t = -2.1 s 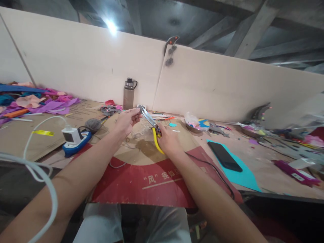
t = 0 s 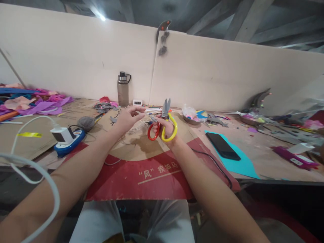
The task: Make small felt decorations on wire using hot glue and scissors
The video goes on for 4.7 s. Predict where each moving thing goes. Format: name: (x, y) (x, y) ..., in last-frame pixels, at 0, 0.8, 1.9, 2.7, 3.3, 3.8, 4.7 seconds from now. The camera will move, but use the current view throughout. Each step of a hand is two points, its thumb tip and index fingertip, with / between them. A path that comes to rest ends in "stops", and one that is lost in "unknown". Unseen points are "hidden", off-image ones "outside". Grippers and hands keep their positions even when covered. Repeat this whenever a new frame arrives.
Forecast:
scissors with yellow and red handles: (164, 119) (154, 120) (150, 124) (152, 121) (151, 122) (152, 122) (154, 120)
small grey felt piece: (147, 115) (135, 108) (133, 106) (132, 104) (135, 106) stops
left hand: (145, 115)/(146, 112) (135, 107)/(132, 108) (132, 106)/(130, 106) (130, 105)/(128, 104) (135, 105)/(135, 105) (136, 107)/(137, 106) (134, 108)/(134, 105)
right hand: (156, 118)/(158, 116) (148, 124)/(151, 119) (147, 128)/(148, 124) (149, 126)/(150, 126) (150, 128)/(150, 123) (155, 127)/(155, 122) (153, 126)/(153, 119)

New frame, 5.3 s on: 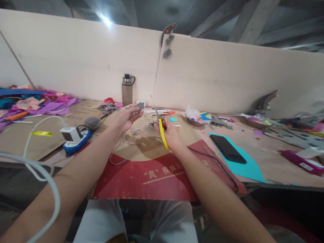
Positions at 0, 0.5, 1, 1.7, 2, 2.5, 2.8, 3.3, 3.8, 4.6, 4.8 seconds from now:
scissors with yellow and red handles: (160, 121) (157, 125) stops
right hand: (156, 125)/(157, 121) (152, 128)/(154, 130) (150, 128)/(153, 132) (151, 127)/(153, 132) (150, 127)/(153, 132) (152, 127)/(153, 130) (151, 128)/(153, 131) (151, 129)/(153, 129) (158, 129)/(157, 122) (161, 128)/(160, 123) (161, 127)/(160, 120)

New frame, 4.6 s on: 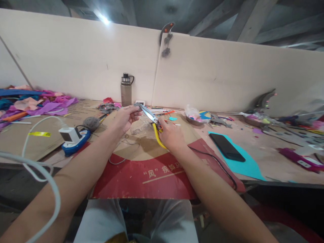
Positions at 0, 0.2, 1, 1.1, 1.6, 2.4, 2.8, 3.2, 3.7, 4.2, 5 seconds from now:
left hand: (139, 108)/(139, 107) (139, 107)/(139, 107) (138, 108)/(137, 108) (136, 107)/(138, 107) (138, 107)/(137, 106) (134, 104)/(134, 105) (136, 105)/(133, 104) (135, 104)/(136, 103) (139, 108)/(137, 102) (142, 110)/(139, 101) (141, 111)/(140, 106)

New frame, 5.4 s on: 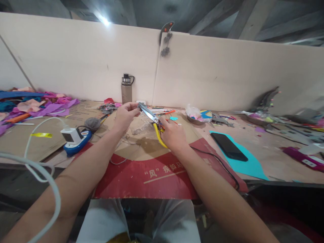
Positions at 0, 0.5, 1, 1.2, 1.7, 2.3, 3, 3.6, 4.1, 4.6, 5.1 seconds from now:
scissors with yellow and red handles: (155, 122) (156, 122) (156, 123) (155, 123) (156, 123) (157, 122) (156, 122) (156, 123) (160, 120) (168, 116) (171, 118)
small grey felt piece: (141, 106) (140, 106) (140, 107) (140, 107) (141, 107) (141, 108) (142, 110) (141, 110) (141, 111) (157, 119) (157, 120)
left hand: (142, 108)/(141, 106) (141, 109)/(140, 106) (140, 106)/(140, 106) (140, 107)/(140, 106) (141, 107)/(141, 107) (140, 108)/(139, 108) (141, 108)/(140, 109) (140, 109)/(140, 108) (140, 111)/(140, 110) (156, 121)/(155, 119) (155, 119)/(155, 119)
right hand: (162, 127)/(159, 119) (162, 127)/(160, 118) (163, 128)/(160, 119) (163, 128)/(159, 120) (163, 128)/(160, 122) (161, 127)/(158, 120) (162, 127)/(160, 119) (163, 127)/(160, 120) (161, 127)/(158, 120) (156, 123)/(162, 114) (159, 121)/(166, 115)

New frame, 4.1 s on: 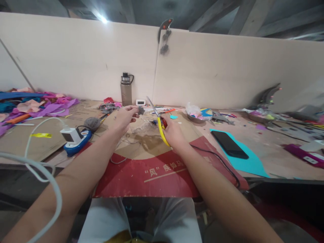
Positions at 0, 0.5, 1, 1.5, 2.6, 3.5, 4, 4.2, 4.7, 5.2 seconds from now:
scissors with yellow and red handles: (159, 119) (167, 115) (171, 116) (167, 116) (158, 120) (166, 118) (171, 118) (170, 118) (161, 119) (162, 119)
small grey felt piece: (141, 110) (156, 118) (157, 119) (151, 115) (141, 108) (153, 115) (156, 119) (156, 120) (145, 111) (132, 106)
left hand: (140, 110)/(139, 109) (155, 120)/(155, 118) (155, 118)/(155, 118) (151, 113)/(149, 116) (141, 107)/(137, 109) (151, 115)/(148, 113) (155, 123)/(157, 114) (157, 126)/(159, 116) (145, 115)/(144, 112) (132, 108)/(129, 108)
right hand: (161, 126)/(158, 119) (156, 121)/(162, 113) (159, 120)/(166, 113) (157, 119)/(163, 114) (158, 125)/(158, 120) (159, 116)/(160, 116) (160, 119)/(165, 114) (159, 119)/(164, 115) (158, 123)/(158, 119) (159, 121)/(160, 117)

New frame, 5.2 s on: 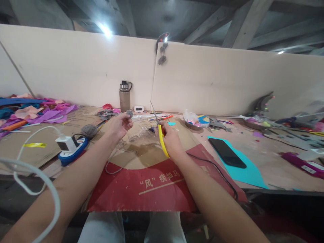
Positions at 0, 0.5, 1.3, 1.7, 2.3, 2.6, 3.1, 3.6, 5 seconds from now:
scissors with yellow and red handles: (159, 127) (156, 128) (153, 130) (152, 130) (152, 130) (152, 130) (157, 128) (161, 123) (154, 128)
small grey felt piece: (130, 114) (134, 115) (135, 115) stops
left hand: (129, 117)/(127, 116) (136, 116)/(133, 116) (139, 117)/(137, 115) (140, 117)/(137, 116) (139, 117)/(138, 115) (139, 117)/(138, 115) (139, 118)/(137, 116) (140, 118)/(137, 117) (141, 119)/(139, 117)

